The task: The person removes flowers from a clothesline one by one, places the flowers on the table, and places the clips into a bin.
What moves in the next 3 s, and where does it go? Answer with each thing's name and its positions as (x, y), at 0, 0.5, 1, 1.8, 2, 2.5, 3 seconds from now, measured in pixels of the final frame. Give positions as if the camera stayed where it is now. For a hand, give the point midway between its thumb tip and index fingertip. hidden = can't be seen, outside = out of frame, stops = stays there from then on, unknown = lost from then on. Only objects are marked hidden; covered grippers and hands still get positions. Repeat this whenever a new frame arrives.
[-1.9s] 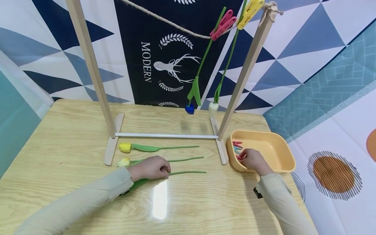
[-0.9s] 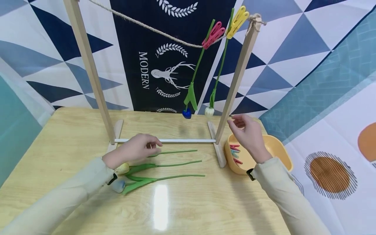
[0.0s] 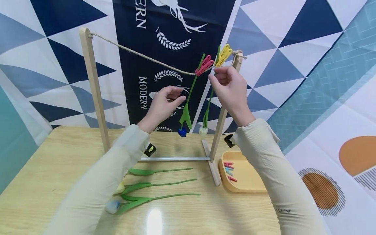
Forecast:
dark blue tulip: (188, 100) (190, 100) (187, 101) (188, 101) (187, 101) (186, 99) (180, 101)
left hand: (189, 94) (199, 91) (197, 92) (198, 92) (197, 91) (196, 92) (192, 93)
right hand: (218, 73) (215, 64) (213, 63) (211, 65) (209, 61) (210, 67) (211, 65)

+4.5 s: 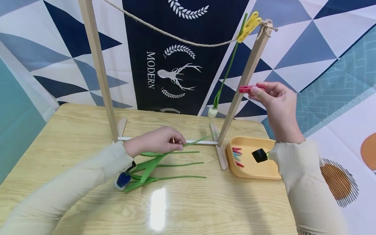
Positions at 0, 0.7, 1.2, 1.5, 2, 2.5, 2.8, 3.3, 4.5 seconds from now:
dark blue tulip: (164, 154) (164, 184) (162, 198) (162, 199) (161, 199) (160, 198) (160, 197) (159, 195) (163, 197)
large red clothespin: (249, 89) (251, 138) (250, 149) (249, 151) (247, 153) (245, 152) (245, 153) (246, 153) (251, 154)
left hand: (190, 149) (190, 183) (188, 199) (187, 202) (186, 202) (185, 200) (183, 199) (179, 197) (190, 145)
right hand: (260, 86) (259, 135) (258, 145) (256, 148) (255, 149) (253, 151) (253, 151) (256, 150) (260, 96)

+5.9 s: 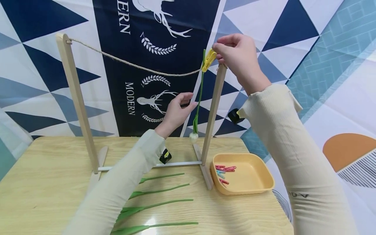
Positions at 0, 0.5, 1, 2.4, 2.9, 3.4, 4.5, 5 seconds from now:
white tulip: (200, 101) (199, 105) (193, 100) (183, 112) (171, 131) (159, 165) (157, 229) outside
yellow clothespin: (209, 60) (210, 61) (208, 60) (211, 63) (221, 65) (227, 94) (229, 170) (229, 175)
left hand: (201, 98) (207, 101) (201, 98) (192, 108) (183, 128) (176, 159) (176, 229) outside
right hand: (221, 44) (219, 46) (215, 50) (219, 56) (230, 59) (236, 91) (237, 165) (236, 172)

